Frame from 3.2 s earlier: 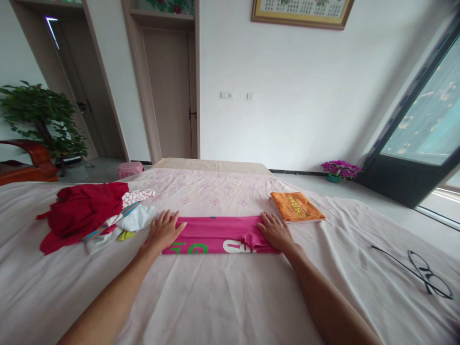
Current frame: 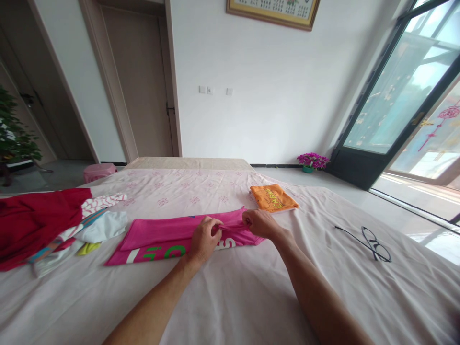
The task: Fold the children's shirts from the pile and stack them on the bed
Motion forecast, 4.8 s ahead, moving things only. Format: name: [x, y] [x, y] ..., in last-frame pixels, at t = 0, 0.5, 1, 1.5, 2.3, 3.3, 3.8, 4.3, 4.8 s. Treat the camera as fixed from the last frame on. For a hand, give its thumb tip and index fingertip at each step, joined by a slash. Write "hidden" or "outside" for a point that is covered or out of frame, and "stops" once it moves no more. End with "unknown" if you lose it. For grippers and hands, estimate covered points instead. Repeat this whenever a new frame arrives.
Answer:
pink printed shirt: [188, 236] [191, 235] [195, 233] [195, 234] [194, 234] [213, 232] [212, 231] [211, 233] [187, 238]
left hand: [218, 231]/[222, 227] [215, 237]/[226, 232] [175, 227]/[172, 217] [151, 227]/[151, 216] [141, 230]/[136, 232] [201, 219]/[202, 216] [202, 230]/[203, 216] [187, 222]/[184, 224] [151, 234]/[148, 236]
right hand: [255, 226]/[249, 226] [260, 230]/[257, 233] [219, 232]/[216, 218] [219, 237]/[218, 219] [217, 239]/[213, 222] [220, 235]/[213, 225] [213, 242]/[208, 225] [224, 221]/[220, 212] [211, 240]/[206, 227]

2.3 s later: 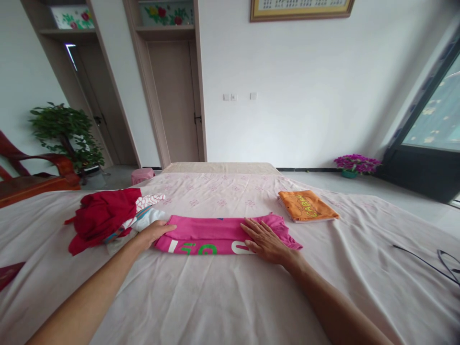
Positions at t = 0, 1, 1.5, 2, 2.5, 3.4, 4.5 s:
pink printed shirt: [224, 236] [242, 236] [240, 235] [240, 237] [218, 239] [226, 241] [248, 237]
left hand: [179, 227]/[175, 229] [230, 222]/[230, 220] [231, 233]/[231, 220] [217, 224]/[214, 226] [187, 232]/[184, 233] [219, 214]/[213, 206] [250, 232]/[242, 219]
right hand: [246, 243]/[241, 226] [249, 239]/[241, 229] [243, 246]/[237, 229] [254, 226]/[249, 217] [240, 244]/[235, 230] [229, 207]/[218, 217] [262, 226]/[257, 212]

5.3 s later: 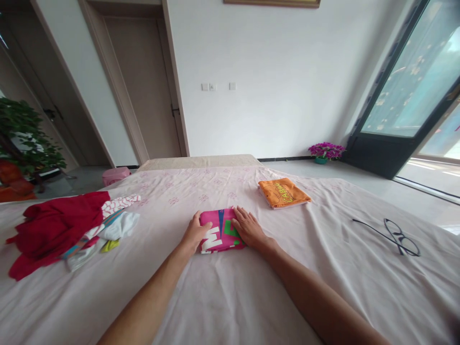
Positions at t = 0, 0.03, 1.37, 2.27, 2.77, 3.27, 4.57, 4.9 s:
pink printed shirt: [221, 230] [221, 230] [201, 233] [200, 232] [209, 225] [272, 176] [283, 191] [283, 191]
right hand: [234, 222]/[232, 212] [234, 222]/[233, 211] [227, 219]/[224, 224] [210, 221]/[213, 226] [217, 215]/[216, 212] [277, 167]/[273, 165] [289, 178]/[293, 174] [272, 186]/[274, 181]

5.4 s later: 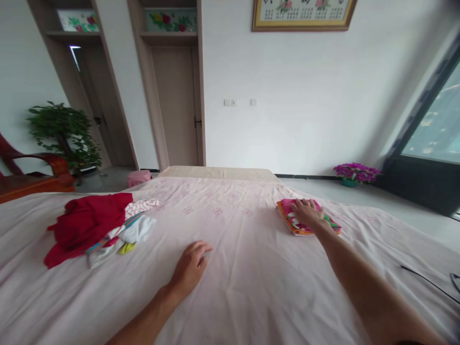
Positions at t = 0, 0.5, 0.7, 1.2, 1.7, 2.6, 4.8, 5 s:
red T-shirt with white lettering: [88, 223] [88, 223] [91, 218] [121, 202] [199, 251] [208, 252] [204, 233] [205, 208]
left hand: [202, 258]/[212, 251] [131, 228]/[129, 215] [103, 227]/[99, 223] [149, 199]/[151, 192] [163, 254]/[167, 240] [144, 271]/[156, 258] [160, 196]/[162, 192] [159, 169]/[159, 169]
right hand: [291, 203]/[294, 199] [238, 240]/[236, 230] [239, 240]/[237, 230] [244, 236]/[239, 229] [230, 244]/[231, 235] [262, 229]/[261, 225] [281, 178]/[281, 174] [267, 167]/[270, 163]

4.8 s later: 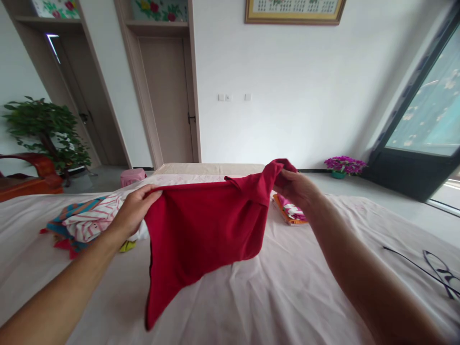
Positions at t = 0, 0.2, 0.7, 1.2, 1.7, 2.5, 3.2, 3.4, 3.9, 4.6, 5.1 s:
red T-shirt with white lettering: [205, 228] [205, 203] [217, 215] [216, 220] [217, 222] [216, 222] [216, 222] [216, 221] [215, 226] [215, 242] [218, 242]
left hand: [163, 193]/[164, 189] [159, 167]/[159, 166] [161, 232]/[170, 227] [166, 250]/[170, 246] [167, 246]/[170, 246] [166, 247]/[169, 247] [165, 237]/[167, 232] [173, 232]/[170, 224] [166, 233]/[169, 233] [173, 218]/[168, 213] [179, 219]/[181, 210]
right hand: [279, 172]/[279, 169] [265, 162]/[268, 158] [271, 221]/[266, 219] [279, 229]/[274, 218] [280, 229]/[276, 218] [278, 224]/[279, 217] [279, 233]/[272, 222] [274, 240]/[263, 228] [281, 243]/[272, 246] [251, 206]/[254, 207] [255, 206]/[255, 201]

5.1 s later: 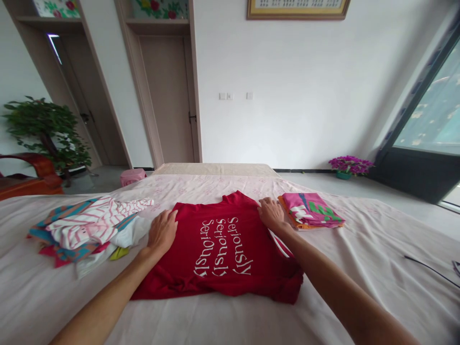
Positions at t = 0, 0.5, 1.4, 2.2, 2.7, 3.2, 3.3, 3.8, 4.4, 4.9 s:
left hand: [176, 222]/[178, 212] [179, 244]/[180, 228] [153, 261]/[156, 256] [154, 247]/[157, 239] [157, 253]/[157, 238] [155, 260]/[154, 252] [155, 260]/[155, 258] [151, 261]/[150, 261] [152, 263]/[152, 267] [152, 264]/[152, 267]
right hand: [259, 208]/[258, 202] [260, 232]/[256, 219] [287, 253]/[278, 254] [271, 231]/[271, 240] [290, 260]/[277, 236] [295, 250]/[280, 239] [278, 239]/[272, 236] [258, 236]/[259, 237] [270, 235]/[258, 225] [266, 237]/[258, 223]

